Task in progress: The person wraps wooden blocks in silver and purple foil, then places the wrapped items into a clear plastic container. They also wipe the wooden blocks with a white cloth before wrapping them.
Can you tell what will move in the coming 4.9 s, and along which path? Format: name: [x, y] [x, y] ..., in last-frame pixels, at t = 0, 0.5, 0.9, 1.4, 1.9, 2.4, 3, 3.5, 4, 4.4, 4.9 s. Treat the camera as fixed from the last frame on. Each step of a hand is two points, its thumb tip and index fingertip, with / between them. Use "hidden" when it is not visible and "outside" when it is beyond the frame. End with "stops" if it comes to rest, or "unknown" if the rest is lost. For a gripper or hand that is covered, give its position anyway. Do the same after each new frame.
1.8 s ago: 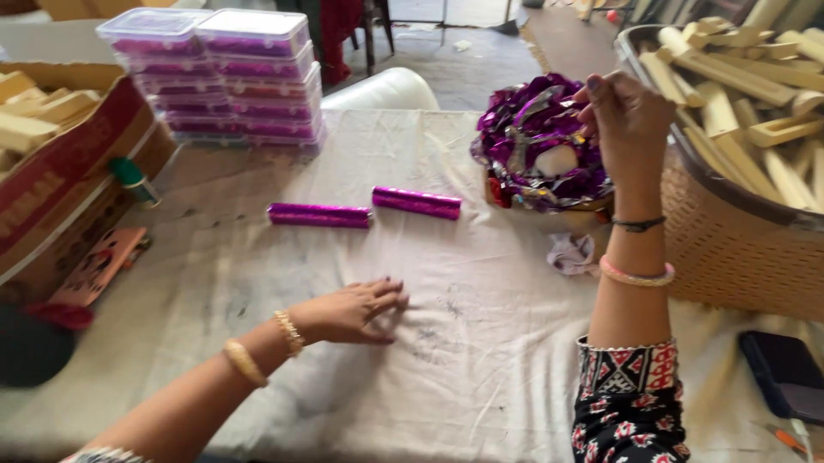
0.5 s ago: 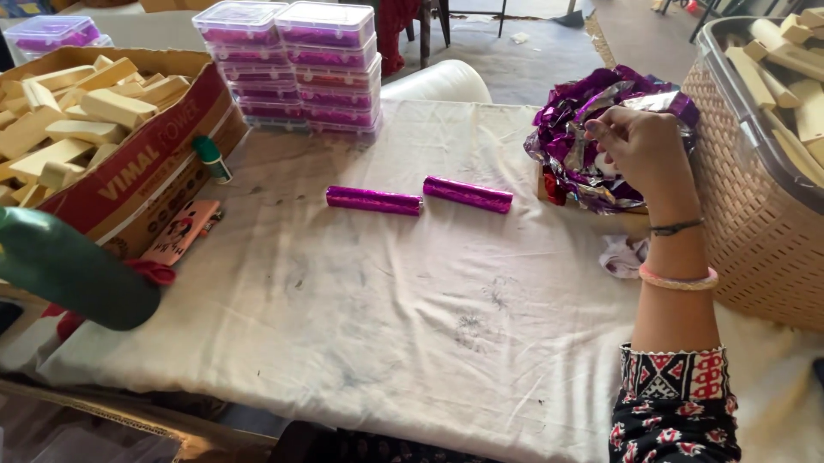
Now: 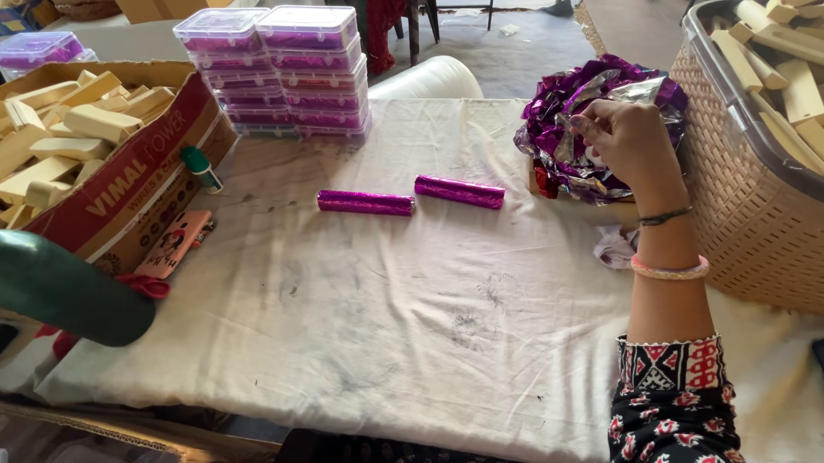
clear plastic hinged box: hidden hidden [413, 233] [486, 199] [467, 163] [474, 164] [478, 237] [478, 234] [485, 230] [489, 235] [486, 238]
small white cloth: [615, 247] [615, 247] [615, 247] [615, 247] [615, 247] [615, 247] [615, 247] [615, 247] [615, 247] [610, 251] [467, 214]
right hand: [573, 122]/[579, 128] [576, 125]/[584, 127] [537, 157]/[525, 137] [514, 208]/[517, 158] [510, 174]/[512, 143] [523, 151]/[513, 149] [501, 205]/[498, 204] [606, 116]/[601, 130] [616, 210]/[627, 212] [599, 253]/[602, 241] [473, 234]/[465, 203]

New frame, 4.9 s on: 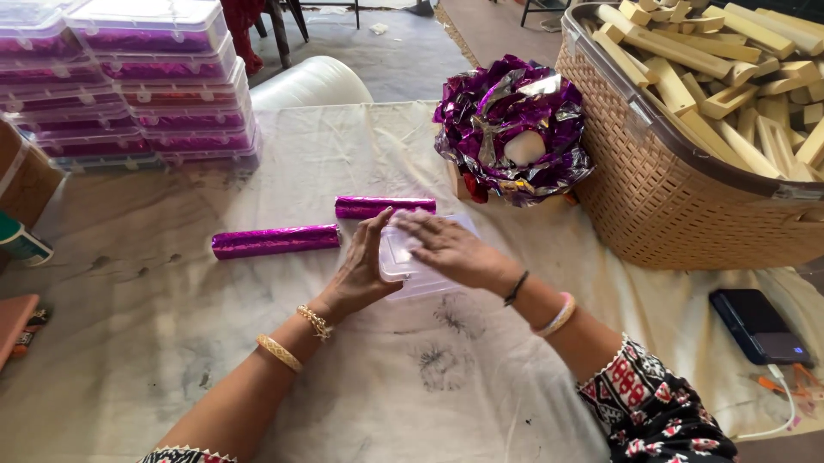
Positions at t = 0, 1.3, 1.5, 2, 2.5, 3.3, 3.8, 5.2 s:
clear plastic hinged box: [427, 257] [430, 256] [429, 260] [432, 259] [426, 263] [448, 249] [455, 238] [449, 244]
purple foil-wrapped roll: [276, 240] [276, 240] [276, 240] [276, 240] [276, 240] [276, 240] [276, 240] [430, 250]
small white cloth: [409, 239] [406, 260] [441, 258] [422, 261] [529, 258] [569, 255] stops
left hand: [407, 281]/[388, 206] [380, 237]/[379, 224] [379, 238]/[382, 226] [376, 242]/[387, 225] [376, 233]/[377, 219] [417, 259]/[402, 245] [303, 248]/[301, 209] [421, 263]/[409, 241]
right hand: [414, 256]/[397, 224] [414, 282]/[402, 269] [435, 272]/[427, 259] [400, 291]/[405, 286] [502, 252]/[517, 232] [477, 190]/[495, 171] [485, 190]/[490, 180] [479, 196]/[484, 189]

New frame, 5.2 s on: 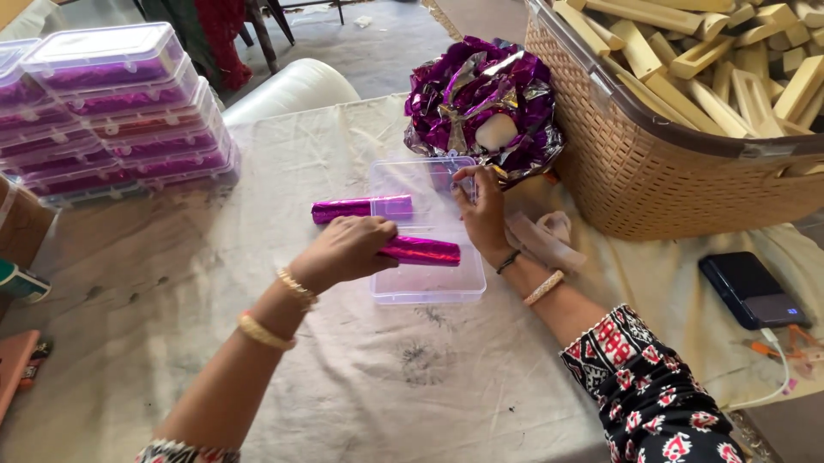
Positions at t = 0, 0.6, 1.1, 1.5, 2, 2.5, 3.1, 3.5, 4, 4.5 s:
clear plastic hinged box: [427, 238] [429, 234] [430, 230] [428, 229] [427, 229] [427, 227] [421, 222] [422, 218] [423, 220] [420, 225]
purple foil-wrapped roll: [402, 248] [429, 245] [427, 247] [425, 245] [425, 244] [425, 243] [418, 235] stops
purple foil-wrapped roll: [362, 208] [362, 208] [362, 208] [362, 208] [362, 208] [362, 208] [362, 208] [362, 208] [361, 208] [336, 198]
left hand: [397, 261]/[384, 240] [431, 262]/[418, 240] [431, 262]/[423, 238] [393, 252]/[391, 227] [385, 239]/[387, 232] [384, 244]/[384, 225] [371, 234]/[367, 213] [348, 211]/[343, 178] [349, 218]/[353, 206] [325, 214]/[327, 199]
right hand: [453, 186]/[457, 179] [454, 189]/[460, 177] [454, 190]/[462, 176] [454, 190]/[463, 172] [451, 192]/[462, 170] [450, 191]/[461, 169] [461, 185]/[465, 164] stops

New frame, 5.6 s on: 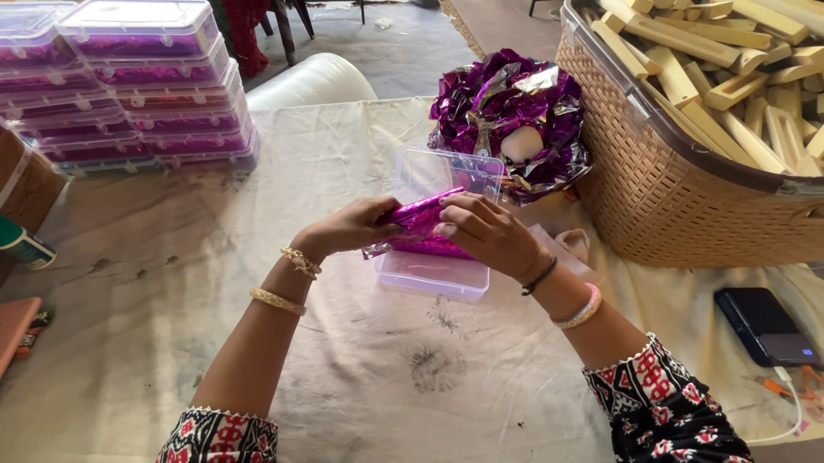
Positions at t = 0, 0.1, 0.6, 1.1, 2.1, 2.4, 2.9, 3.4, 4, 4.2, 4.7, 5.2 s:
clear plastic hinged box: [440, 229] [440, 229] [440, 229] [440, 229] [440, 229] [440, 229] [440, 229] [440, 221] [419, 213] stops
purple foil-wrapped roll: [436, 246] [436, 246] [436, 246] [436, 246] [436, 246] [436, 246] [436, 246] [438, 238] [423, 227] stops
purple foil-wrapped roll: [415, 215] [419, 212] [423, 222] [433, 245] [430, 259] [432, 263] [435, 265] [433, 265] [427, 253] stops
left hand: [401, 230]/[403, 221] [403, 229]/[405, 221] [412, 235]/[411, 232] [429, 258]/[432, 244] [411, 259]/[421, 239] [413, 253]/[412, 252] [395, 229]/[391, 218] [393, 250]/[396, 241] [376, 247]/[376, 218] [373, 245]/[375, 220] stops
right hand: [443, 237]/[439, 230] [436, 247]/[433, 237] [448, 238]/[438, 231] [451, 253]/[441, 231] [445, 264]/[437, 237] [449, 265]/[437, 242] [479, 224]/[493, 215] [480, 263]/[488, 235] [469, 234]/[470, 221] [469, 234]/[467, 226] [476, 242]/[471, 230] [476, 237]/[469, 231]

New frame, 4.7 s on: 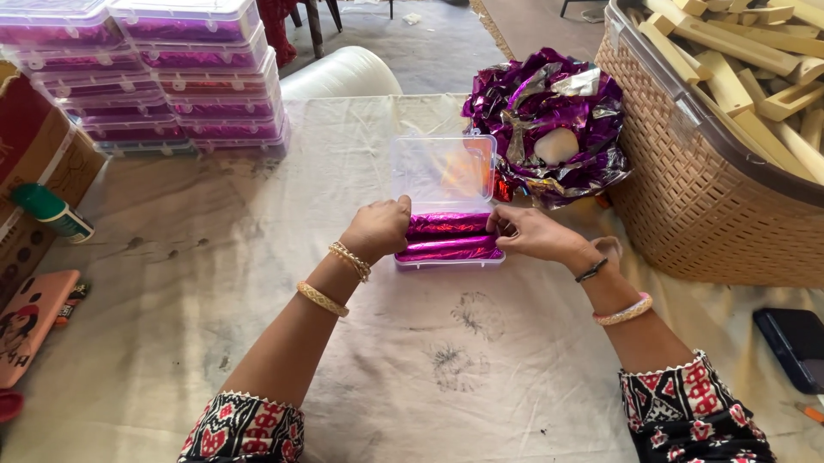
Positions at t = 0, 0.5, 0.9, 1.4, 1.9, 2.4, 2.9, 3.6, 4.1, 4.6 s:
clear plastic hinged box: [445, 210] [446, 209] [446, 208] [446, 208] [447, 235] [442, 228] [431, 214] stops
purple foil-wrapped roll: [447, 225] [447, 224] [446, 224] [445, 225] [444, 226] [440, 220] [431, 207] stops
purple foil-wrapped roll: [448, 250] [449, 250] [449, 249] [448, 249] [448, 248] [443, 241] [431, 227] stops
left hand: [395, 235]/[398, 217] [397, 234]/[398, 216] [395, 235]/[397, 214] [392, 210]/[388, 192] [386, 258]/[413, 213] [403, 269]/[418, 207] [399, 251]/[403, 197] stops
right hand: [499, 242]/[494, 230] [499, 236]/[492, 230] [494, 236]/[496, 221] [490, 220]/[491, 195] [500, 226]/[487, 209] [479, 241]/[476, 211] [461, 247]/[461, 220] [456, 250]/[460, 222] stops

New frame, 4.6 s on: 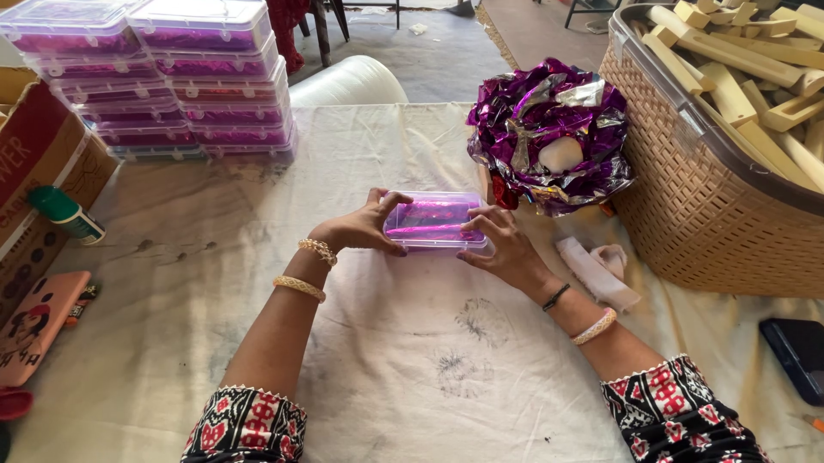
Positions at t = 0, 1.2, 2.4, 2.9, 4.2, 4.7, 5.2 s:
clear plastic hinged box: [435, 220] [435, 220] [437, 203] [440, 209] [447, 211] [441, 215] [435, 209]
purple foil-wrapped roll: [435, 212] [435, 212] [438, 192] [442, 198] [450, 201] [443, 206] [438, 200]
left hand: [405, 259]/[415, 203] [405, 259]/[415, 202] [405, 248]/[417, 183] [403, 252]/[420, 184] [448, 238]/[473, 216] [454, 239]/[472, 221] [441, 229]/[463, 217]
right hand: [459, 255]/[465, 232] [459, 249]/[468, 224] [475, 227]/[490, 184] [486, 224]/[492, 198] [495, 217]/[476, 219] [491, 219]/[473, 224] [494, 213]/[465, 226]

